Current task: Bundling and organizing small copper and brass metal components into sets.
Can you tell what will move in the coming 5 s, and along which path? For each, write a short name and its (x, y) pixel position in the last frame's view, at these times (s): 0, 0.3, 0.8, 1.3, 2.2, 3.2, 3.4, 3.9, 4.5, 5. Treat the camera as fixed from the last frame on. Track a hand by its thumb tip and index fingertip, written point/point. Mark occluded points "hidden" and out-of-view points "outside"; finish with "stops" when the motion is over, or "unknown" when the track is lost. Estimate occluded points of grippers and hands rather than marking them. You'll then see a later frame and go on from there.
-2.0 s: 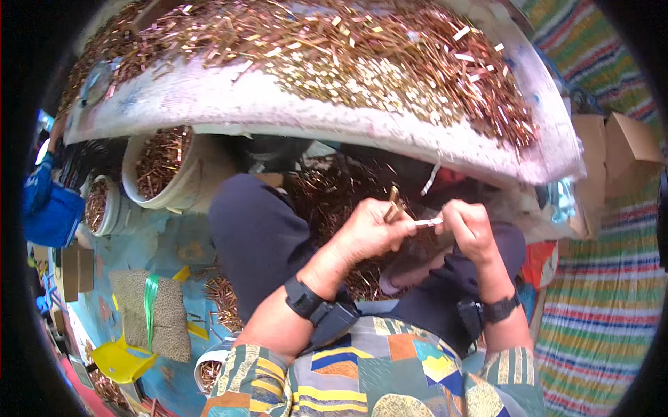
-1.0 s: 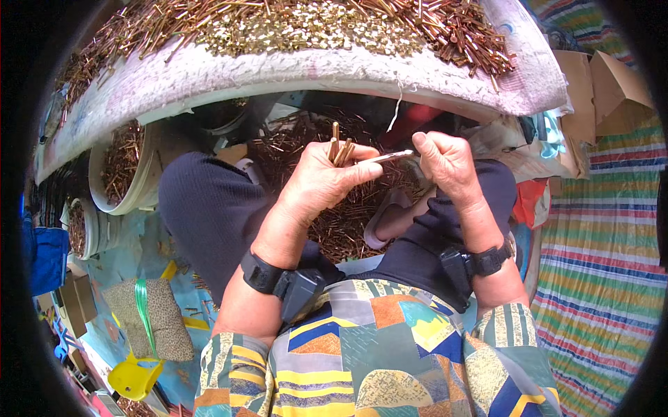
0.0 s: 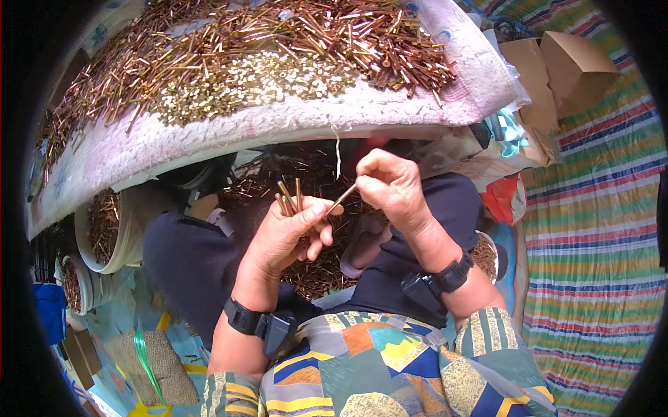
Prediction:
bundle of brass bolts: (289, 201) (284, 195) (279, 192) (283, 192) (258, 192) (269, 190) (271, 192) (278, 196) (284, 197) (278, 196)
brass bolt: (341, 199) (329, 182) (323, 175) (327, 175) (308, 171) (321, 179) (323, 181) (331, 191) (338, 200) (328, 199)
copper sleeve tube: (436, 97) (437, 97) (438, 96) (406, 118) (303, 169) (316, 181) (319, 183) (326, 193) (334, 202) (324, 201)
small brass nut: hidden hidden hidden hidden hidden (338, 162) (340, 166) (349, 180) (358, 193) (345, 191)
left hand: (323, 207)/(333, 218) (315, 197)/(321, 210) (310, 190)/(317, 200) (312, 190)/(320, 200) (288, 186)/(300, 192) (302, 189)/(311, 196) (303, 191)/(312, 199) (309, 198)/(316, 208) stops
right hand: (357, 182)/(361, 185) (413, 94)/(420, 95) (440, 104)/(441, 104) (403, 116)/(404, 120) (341, 98)/(343, 98) (343, 166)/(335, 147) (344, 169)/(337, 146) (347, 171)/(345, 167) (346, 173)/(358, 187) (345, 180)/(358, 196)

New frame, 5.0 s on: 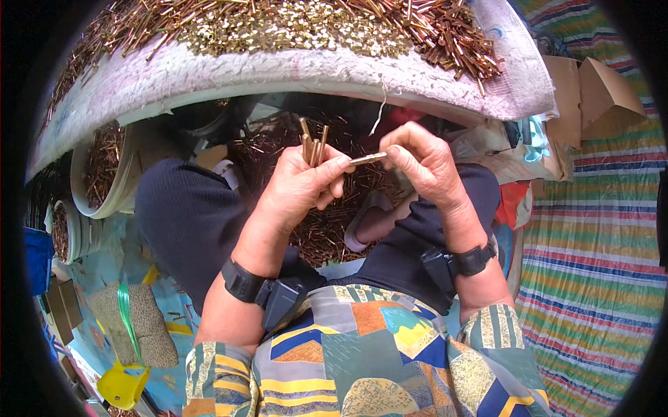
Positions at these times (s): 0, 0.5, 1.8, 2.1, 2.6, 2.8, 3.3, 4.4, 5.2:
bundle of brass bolts: (312, 146) (324, 147) (320, 146) (315, 144) (298, 142) (288, 142) (289, 138) hidden (315, 148)
brass bolt: hidden hidden (375, 138) (373, 134) (357, 140) (354, 130) (353, 125) (377, 148) (374, 156)
copper sleeve tube: (481, 87) (481, 87) (447, 104) (414, 107) (368, 133) (357, 125) (354, 120) (378, 147) (374, 156)
left hand: (347, 159)/(350, 170) (364, 173)/(357, 174) (356, 151)/(360, 162) (352, 150)/(359, 159) (338, 141)/(348, 145) (328, 139)/(338, 147) (329, 134)/(338, 144) unknown
right hand: (389, 143)/(396, 163) (381, 143)/(388, 151) (449, 116)/(450, 87) (414, 106)/(427, 91) (371, 127)/(371, 128) (404, 68)/(403, 69) (416, 54)/(414, 55) (397, 133)/(405, 143) (391, 147)/(399, 166)

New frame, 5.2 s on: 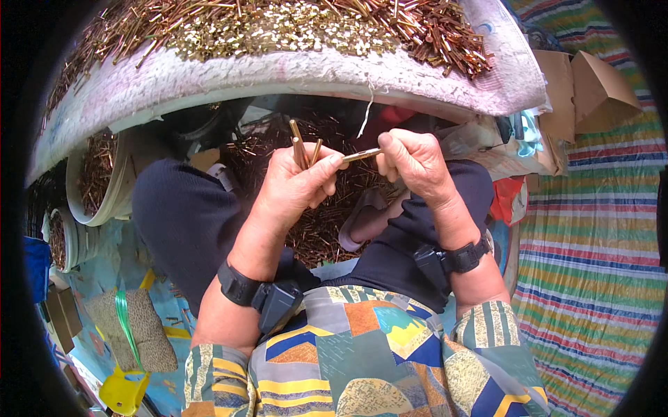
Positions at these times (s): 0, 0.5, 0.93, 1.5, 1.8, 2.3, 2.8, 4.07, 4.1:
bundle of brass bolts: (303, 149) (302, 145) (292, 147) (300, 146) (297, 145) (298, 142) (296, 146) (264, 138) (266, 136)
brass bolt: hidden hidden (334, 171) (348, 136) (347, 134) (354, 131) (352, 134) (326, 116) (329, 116)
copper sleeve tube: hidden hidden hidden hidden hidden (399, 103) (384, 110) (328, 114) (331, 114)
left hand: (338, 156)/(340, 166) (339, 153)/(344, 155) (339, 151)/(342, 179) (333, 148)/(342, 169) (333, 149)/(343, 169) (337, 146)/(348, 160) (335, 151)/(345, 161) (305, 130)/(318, 141) (305, 129)/(319, 140)
right hand: (378, 146)/(387, 164) (393, 126)/(398, 144) (355, 151)/(355, 156) (440, 65)/(437, 55) (437, 62)/(435, 58) (423, 87)/(411, 86) (407, 91)/(399, 92) (378, 53)/(374, 47) (385, 57)/(376, 49)

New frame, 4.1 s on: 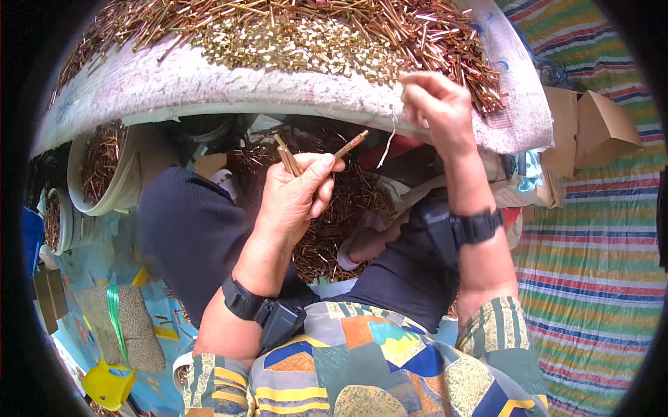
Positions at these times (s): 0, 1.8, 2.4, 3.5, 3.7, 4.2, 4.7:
bundle of brass bolts: (287, 157) (314, 170) (315, 171) (304, 183) (299, 174) (298, 162) (349, 197)
brass bolt: (351, 145) (375, 174) (372, 181) hidden hidden hidden hidden
copper sleeve tube: (353, 143) (375, 174) (372, 181) hidden hidden hidden hidden
brass bolt: hidden hidden hidden (347, 157) (341, 148) (311, 131) (348, 166)
left hand: (326, 156)/(338, 168) (354, 180)/(356, 192) (352, 183)/(354, 195) (333, 174)/(338, 194) (325, 164)/(335, 187) (327, 155)/(327, 169) (360, 177)/(377, 195)
right hand: (409, 90)/(401, 81) (391, 160)/(395, 174) (385, 176)/(388, 180) (376, 88)/(373, 92) (392, 18)/(402, 22) (397, 9)/(407, 7) (381, 205)/(375, 195)

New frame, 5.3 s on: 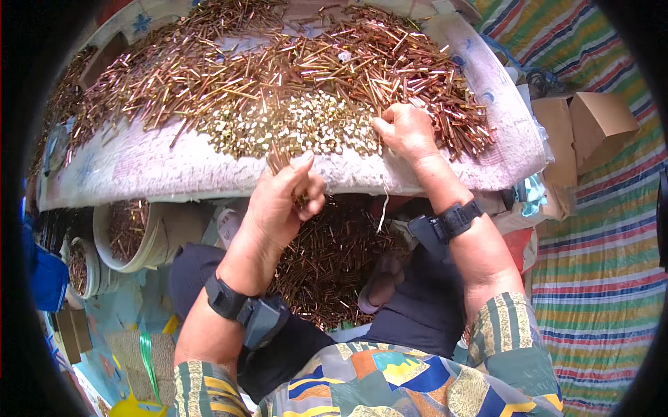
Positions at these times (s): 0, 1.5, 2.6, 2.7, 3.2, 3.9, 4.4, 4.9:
bundle of brass bolts: (284, 172) (299, 151) (310, 139) (310, 138) (329, 160) (306, 149) (307, 148) (318, 148)
left hand: (306, 154)/(305, 187) (316, 142)/(326, 156) (326, 132)/(339, 133) (331, 135)/(343, 134) (344, 147)/(361, 151) (322, 140)/(330, 151) (327, 141)/(332, 155) (333, 137)/(348, 139)
right hand: (376, 121)/(384, 124) (374, 88)/(371, 84) (347, 104)/(344, 107) (326, 108)/(324, 110) (377, 50)/(373, 52) (380, 88)/(396, 86) (383, 85)/(390, 83) (356, 155)/(348, 137)

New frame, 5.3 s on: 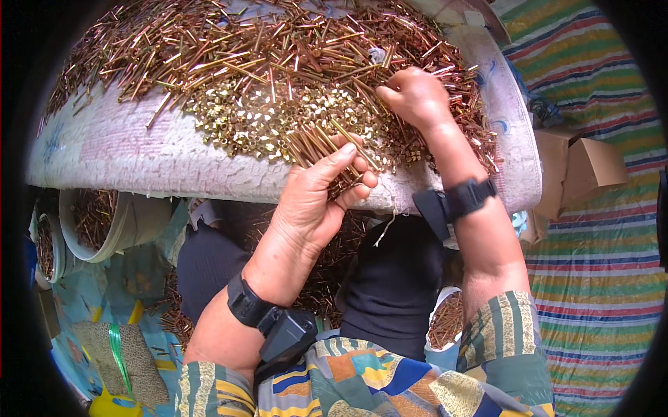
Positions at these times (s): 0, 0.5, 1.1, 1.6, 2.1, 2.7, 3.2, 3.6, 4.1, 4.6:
bundle of brass bolts: (322, 151) (325, 147) (327, 150) (325, 150) (323, 151) (320, 153) (317, 149) (317, 149) (324, 154) (338, 168)
left hand: (346, 150)/(355, 144) (342, 141)/(356, 134) (349, 136)/(361, 136) (355, 144)/(355, 149) (348, 143)/(357, 145) (355, 143)/(357, 140) (346, 144)/(349, 145) (346, 147)/(350, 149) (355, 152)/(356, 151) (374, 164)/(374, 158)
right hand: (387, 88)/(397, 85) (394, 94)/(399, 89) (403, 103)/(405, 94) (398, 111)/(405, 110) (389, 107)/(396, 105) (406, 96)/(408, 88) (368, 83)/(371, 82) (358, 90)/(369, 89) (391, 107)/(398, 106) (388, 184)/(393, 190)

